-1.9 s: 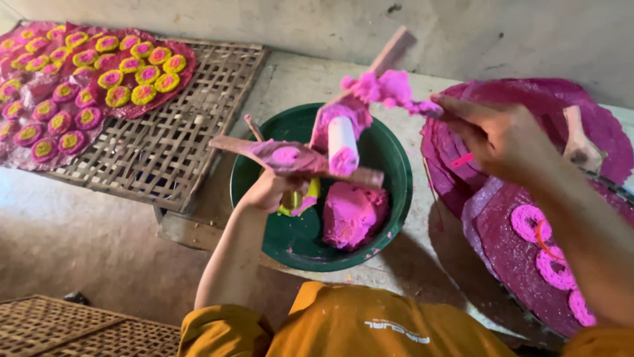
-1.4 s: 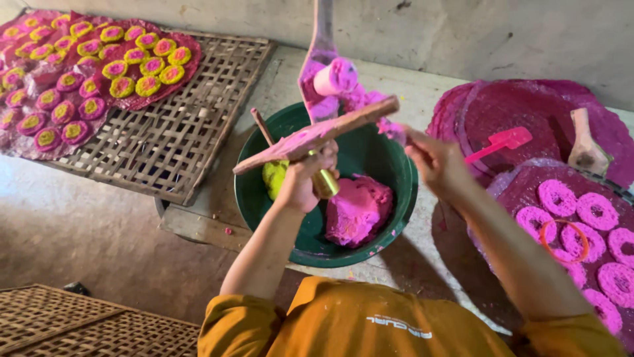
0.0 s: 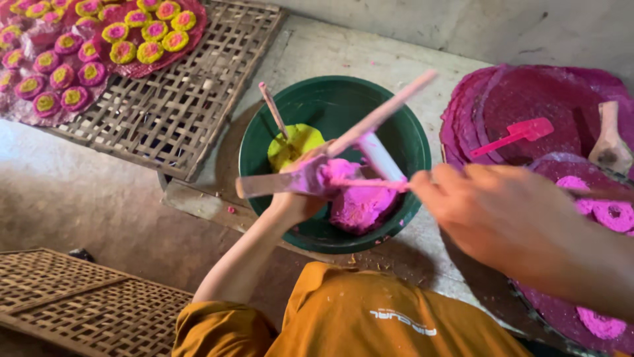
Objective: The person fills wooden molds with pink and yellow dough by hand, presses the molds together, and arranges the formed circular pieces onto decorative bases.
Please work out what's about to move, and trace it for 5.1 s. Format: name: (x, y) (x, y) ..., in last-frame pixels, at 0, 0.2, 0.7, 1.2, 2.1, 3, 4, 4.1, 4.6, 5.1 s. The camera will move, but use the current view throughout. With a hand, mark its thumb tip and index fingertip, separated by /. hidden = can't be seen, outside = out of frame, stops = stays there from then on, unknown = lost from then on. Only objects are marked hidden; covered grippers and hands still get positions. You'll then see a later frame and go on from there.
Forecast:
wooden dough press with pink residue: (327, 169) (343, 165) (332, 162) (294, 133) (285, 108) outside outside outside outside outside
wooden stick with pink dough: (401, 185) (443, 186) (438, 191) (360, 162) (365, 199) (359, 196) stops
thin orange ring: (573, 231) (573, 231) (573, 231) (573, 231) (573, 231) (573, 231) (568, 228) (550, 237) (494, 232) (494, 232)
left hand: (346, 184)/(341, 147) (359, 188)/(358, 150) (351, 183)/(349, 143) (310, 135)/(284, 103) (297, 141)/(283, 114) (611, 330)/(621, 309) (555, 210)/(548, 209) (542, 217)/(534, 214) (508, 205)/(498, 189) (515, 172)/(533, 159)
right hand: (440, 204)/(425, 183) (386, 194)/(383, 183) (384, 198)/(380, 181) (375, 185)/(360, 153) (393, 211)/(381, 171) outside outside outside outside/(613, 281) outside/(591, 275)

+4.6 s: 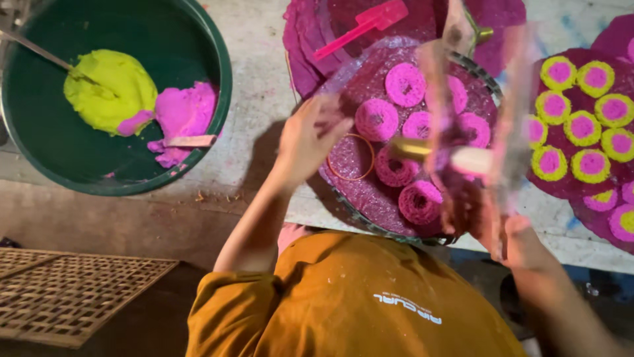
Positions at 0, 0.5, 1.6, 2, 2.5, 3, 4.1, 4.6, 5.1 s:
wooden dough press with pink residue: (474, 144) (408, 144) (373, 124) (391, 90) (455, 47) outside (332, 10) stops
wooden dough press with yellow residue: (459, 30) (459, 30) (459, 30) (459, 30) (459, 30) (459, 30) outside (261, 212) (122, 309)
thin orange ring: (351, 157) (351, 157) (351, 157) (351, 157) (351, 146) (290, 173) (280, 175) stops
left hand: (340, 124)/(337, 105) (309, 83)/(330, 62) (282, 54)/(298, 55) (291, 37)/(324, 21) (355, 171)/(323, 112) (305, 192)/(272, 148) (325, 223)/(322, 202) (261, 235)/(265, 222) (86, 317)/(119, 284)
right hand: (516, 213)/(449, 186) (461, 151)/(431, 184) (411, 139)/(410, 181) (439, 119)/(432, 146) (501, 78)/(444, 99) (357, 14)/(384, 4) (515, 4)/(514, 19) (318, 228)/(301, 196) outside/(112, 297)

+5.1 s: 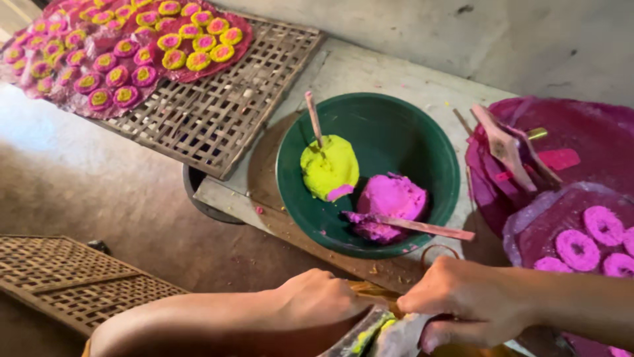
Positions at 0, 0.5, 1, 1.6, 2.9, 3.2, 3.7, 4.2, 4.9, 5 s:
wooden dough press with yellow residue: (388, 335) (308, 213) (260, 156) (272, 159) (310, 172) (315, 184) (319, 174) (290, 145) (263, 124) (231, 119)
wooden stick with yellow dough: (314, 121) (314, 121) (314, 121) (336, 137) (356, 158) (362, 167) (360, 163) (322, 147) (317, 170) (336, 147)
left hand: (345, 332)/(370, 312) (258, 232)/(291, 216) (274, 182)/(267, 172) (284, 172)/(266, 151) (314, 172)/(305, 140) (316, 190)/(318, 157) (328, 174)/(325, 143) (302, 133)/(290, 110) (261, 127)/(258, 119) (249, 136)/(236, 119)
right hand: (432, 347)/(439, 319) (398, 165)/(392, 158) (295, 141)/(284, 133) (359, 151)/(357, 146) (369, 165)/(362, 164) (346, 190)/(341, 180) (337, 172)/(339, 163) (346, 171)/(327, 143) (350, 184)/(332, 162) (359, 164)/(345, 148)

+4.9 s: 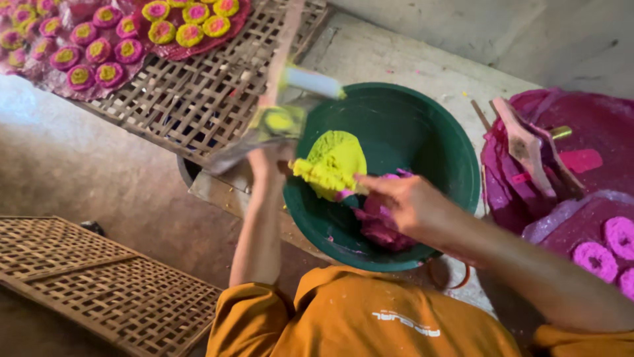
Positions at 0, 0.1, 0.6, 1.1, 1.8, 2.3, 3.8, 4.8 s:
wooden dough press with yellow residue: (277, 114) (241, 109) (286, 147) (548, 244) outside outside outside outside
wooden stick with yellow dough: (347, 181) (369, 153) (374, 150) stops
left hand: (278, 123)/(273, 113) (263, 133)/(248, 114) (306, 186)/(303, 167) (472, 274)/(491, 228) outside (610, 172)/outside (603, 142)/(618, 163) outside
right hand: (383, 197)/(363, 170) (394, 173)/(378, 152) (350, 167)/(358, 159) outside outside outside outside outside

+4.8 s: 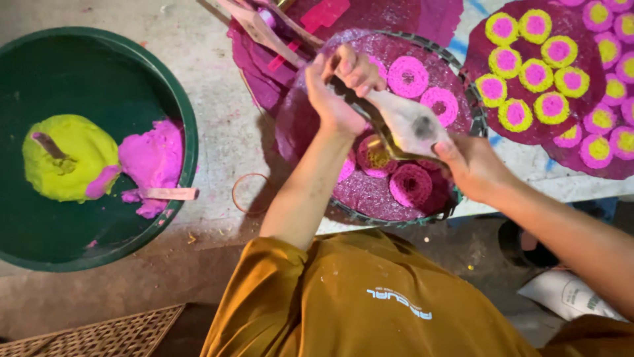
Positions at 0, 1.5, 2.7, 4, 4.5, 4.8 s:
wooden dough press with yellow residue: (408, 126) (465, 135) (406, 92) outside outside outside
wooden stick with yellow dough: (50, 147) (50, 147) (50, 147) (50, 147) (37, 159) (29, 167)
left hand: (325, 54)/(346, 73) (394, 56)/(407, 76) (312, 0)/(343, 19) outside (38, 260)/(25, 245) (13, 262)/outside
right hand: (444, 142)/(445, 159) (497, 151)/(493, 168) (442, 103)/(424, 91) (107, 191)/(84, 198) outside outside

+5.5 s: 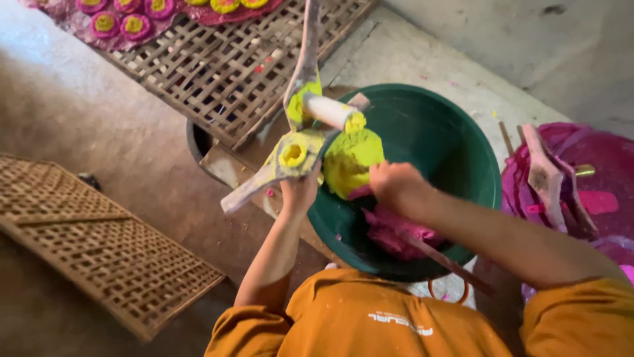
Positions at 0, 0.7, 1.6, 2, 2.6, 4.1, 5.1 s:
wooden dough press with yellow residue: (299, 139) (304, 138) (373, 172) (361, 172) (347, 153) (481, 202) outside
wooden stick with yellow dough: (374, 171) (372, 164) (426, 173) (439, 204) (440, 187) hidden (575, 267)
left hand: (318, 161)/(306, 144) (323, 157)/(306, 138) (386, 190)/(381, 149) (374, 207)/(373, 164) (369, 171)/(363, 135) (425, 250)/(462, 233) outside
right hand: (375, 185)/(379, 173) (382, 179)/(381, 171) (446, 193)/(439, 186) (473, 240)/(459, 217) (476, 221)/(463, 199) (612, 213)/(538, 155) outside

